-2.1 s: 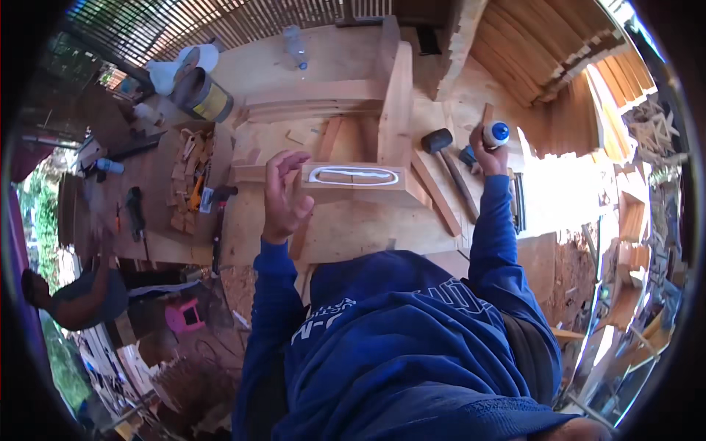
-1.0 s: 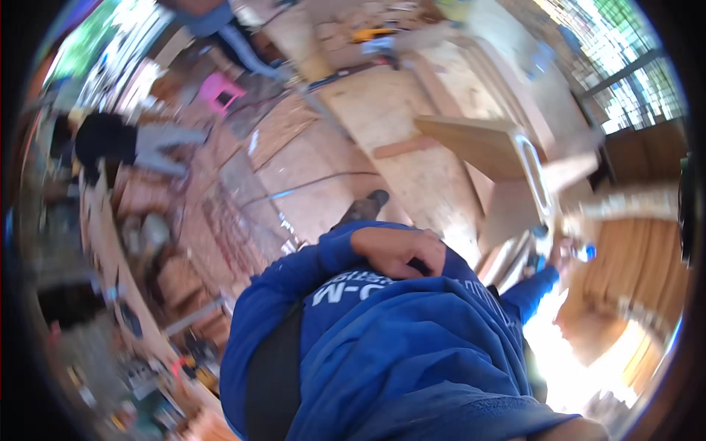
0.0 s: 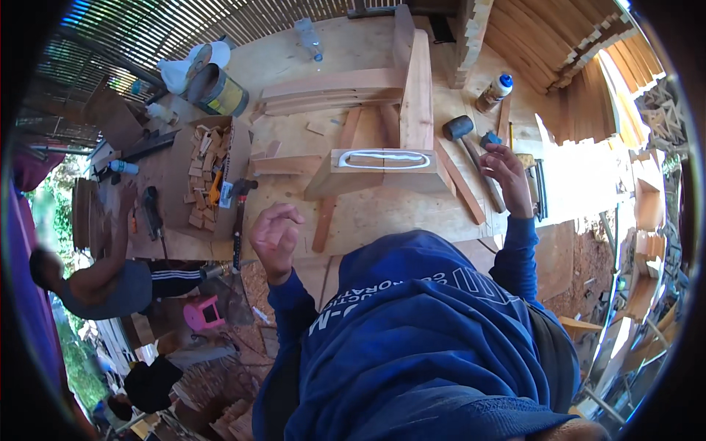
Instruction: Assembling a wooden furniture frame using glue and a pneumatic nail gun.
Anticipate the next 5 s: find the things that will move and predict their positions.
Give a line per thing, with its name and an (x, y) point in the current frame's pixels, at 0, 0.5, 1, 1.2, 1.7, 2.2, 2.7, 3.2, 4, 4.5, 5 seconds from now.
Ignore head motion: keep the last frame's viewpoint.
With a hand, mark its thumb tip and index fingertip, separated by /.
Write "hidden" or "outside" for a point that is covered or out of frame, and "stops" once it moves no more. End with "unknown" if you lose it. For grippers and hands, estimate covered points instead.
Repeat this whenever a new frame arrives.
glue bottle with blue cap: (494, 93) (494, 93) (494, 93) (494, 93) (494, 93) (494, 93) (494, 93) (494, 93) (494, 93) (494, 93) (508, 90)
L-shaped wooden frame piece with slot: (415, 121) (415, 121) (391, 145) (370, 116) (366, 110) (435, 54) (595, 275) (626, 320) outside (319, 386) (361, 396)
left hand: (295, 232)/(291, 206) (292, 203)/(286, 179) (361, 203)/(323, 160) (366, 204)/(328, 158) (368, 186)/(349, 139) (344, 187)/(332, 112) (279, 186)/(290, 93) (449, 376)/(528, 244) outside (315, 394)/(317, 374) (361, 407)/(361, 375)
right hand: (492, 158)/(488, 147) (440, 129)/(441, 128) (419, 105)/(413, 110) (444, 54)/(433, 51) (515, 6)/outside unknown

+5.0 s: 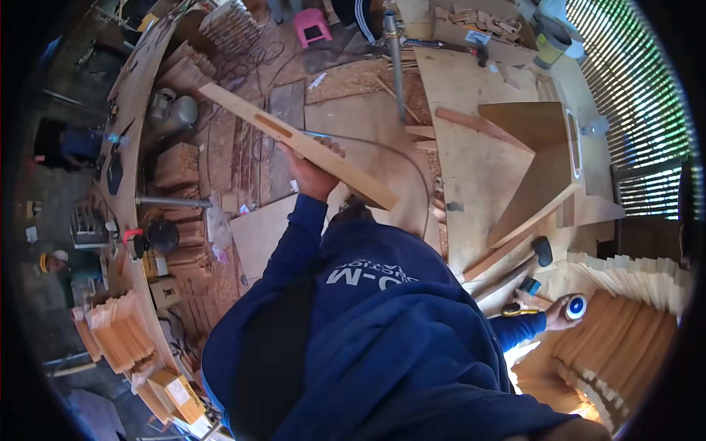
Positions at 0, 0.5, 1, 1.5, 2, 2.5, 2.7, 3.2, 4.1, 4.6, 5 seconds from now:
glue bottle with blue cap: (574, 309) (444, 147) (304, 45) (309, 39) (304, 38) (304, 43) (306, 42) (301, 43) stops
L-shaped wooden frame piece with slot: (298, 141) (348, 123) (358, 123) (365, 125) (364, 124) (364, 126) (364, 125) (362, 125) (359, 125) stops
left hand: (274, 148)/(316, 147) (329, 133)/(365, 141) (342, 134)/(381, 147) (348, 135)/(387, 150) (347, 132)/(386, 145) (346, 134)/(386, 147) (346, 135)/(384, 148) (343, 135)/(382, 147) (339, 132)/(381, 146) stops
right hand: (579, 316)/(585, 303) (486, 189)/(532, 150) (323, 64)/(355, 37) (333, 49)/(346, 37) (320, 52)/(345, 30) (317, 52)/(339, 31) (322, 48)/(337, 36) (320, 48)/(331, 35) stops

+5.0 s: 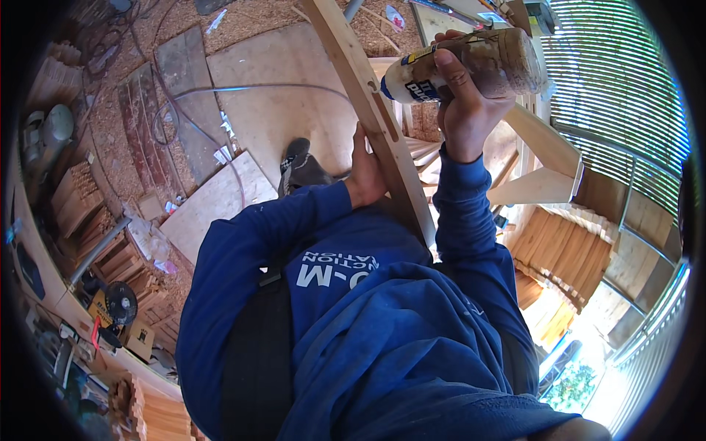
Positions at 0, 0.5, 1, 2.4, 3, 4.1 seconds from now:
glue bottle with blue cap: (462, 68) (465, 71) (470, 76) (474, 92) (479, 102) (481, 118)
right hand: (441, 58)/(460, 39) (445, 60)/(462, 42) (449, 66)/(465, 47) (456, 82)/(470, 66) (461, 91)/(475, 74) (461, 107)/(480, 89)

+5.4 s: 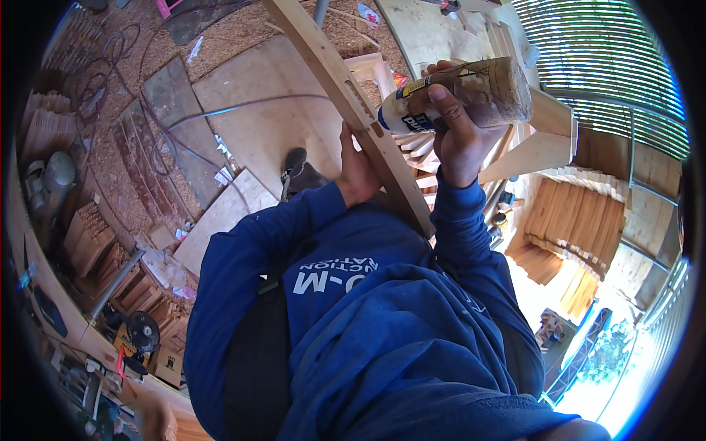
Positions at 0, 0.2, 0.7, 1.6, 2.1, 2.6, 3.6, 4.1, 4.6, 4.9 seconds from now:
glue bottle with blue cap: (455, 97) (458, 104) (464, 116) (469, 125) (469, 120) (470, 113) (472, 89) (475, 76) (478, 63) (476, 59)
L-shaped wooden frame piece with slot: (362, 115) (362, 116) (366, 118) (369, 122) (370, 121) (372, 120) (379, 118) (384, 115) stops
left hand: (341, 122)/(389, 131) (341, 123)/(389, 133) (343, 123)/(396, 136) (345, 125)/(399, 137) (346, 125)/(399, 137) (349, 126)/(400, 139) (354, 126)/(406, 137) (356, 123)/(410, 138) (360, 122)/(411, 137) (362, 123)/(413, 138)
right hand: (435, 92)/(449, 68) (438, 95)/(453, 75) (445, 109)/(464, 86) (447, 119)/(467, 96) (447, 113)/(465, 91) (445, 106)/(463, 84) (444, 78)/(464, 57) (452, 65)/(468, 45) (449, 50)/(475, 33) (449, 48)/(469, 27)

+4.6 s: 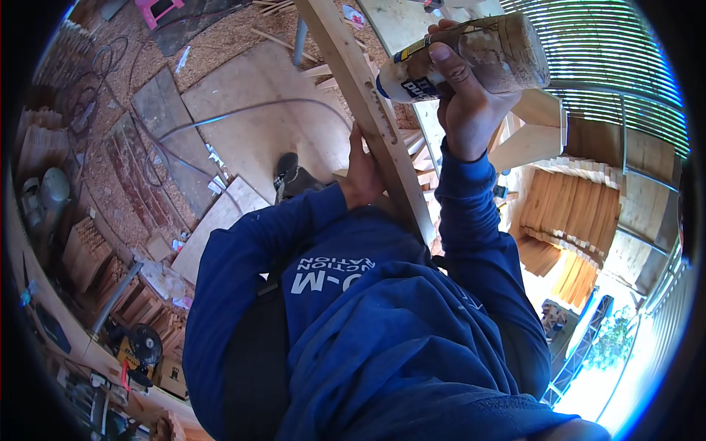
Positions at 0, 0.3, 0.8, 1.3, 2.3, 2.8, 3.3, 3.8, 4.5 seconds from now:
glue bottle with blue cap: (463, 60) (462, 56) (459, 54) (450, 60) (454, 179) (498, 242) (498, 228) (494, 231) (602, 220)
L-shaped wooden frame piece with slot: (376, 114) (378, 113) (379, 113) (377, 114) (290, 96) (285, 13) (450, 32) (556, 71) (564, 164)
left hand: (350, 124)/(401, 136) (352, 124)/(403, 136) (352, 122)/(404, 134) (350, 120)/(403, 133) (266, 92)/(313, 93) (246, 8)/(301, 15) outside (566, 49)/(563, 63) (582, 159)/(559, 175)
right hand: (435, 48)/(459, 30) (435, 46)/(453, 24) (432, 45)/(450, 23) (422, 56)/(437, 34) (477, 171)/(472, 159) (501, 241)/(503, 235) (497, 222)/(499, 220) (497, 229)/(496, 219) (569, 193)/(563, 136)

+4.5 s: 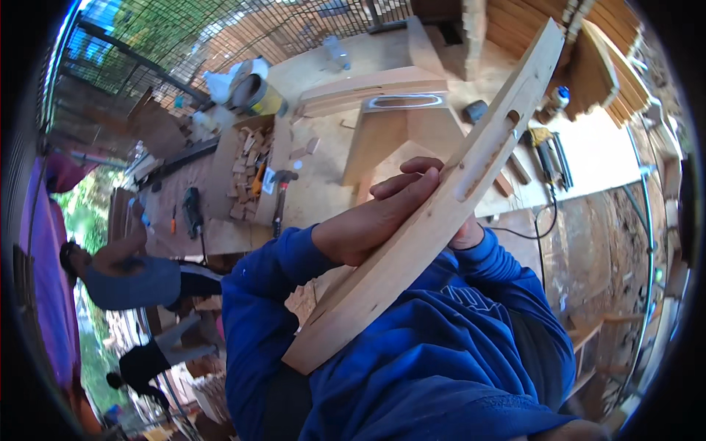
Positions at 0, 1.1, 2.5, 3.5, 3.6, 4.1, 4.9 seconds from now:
L-shaped wooden frame piece with slot: (430, 220) (504, 41) (391, 88) (388, 90) (388, 93) (403, 89) (407, 93)
left hand: (426, 173)/(445, 228) (402, 125)/(382, 107) (410, 128)/(385, 107) (381, 155)/(355, 141) (370, 159)/(345, 140) (372, 117)/(370, 77) (368, 112)/(364, 65)
right hand: (473, 230)/(402, 163) (500, 59)/(495, 23) (447, 104)/(402, 61) (446, 105)/(399, 66) (445, 108)/(396, 68) (428, 103)/(400, 62) (448, 109)/(467, 76)

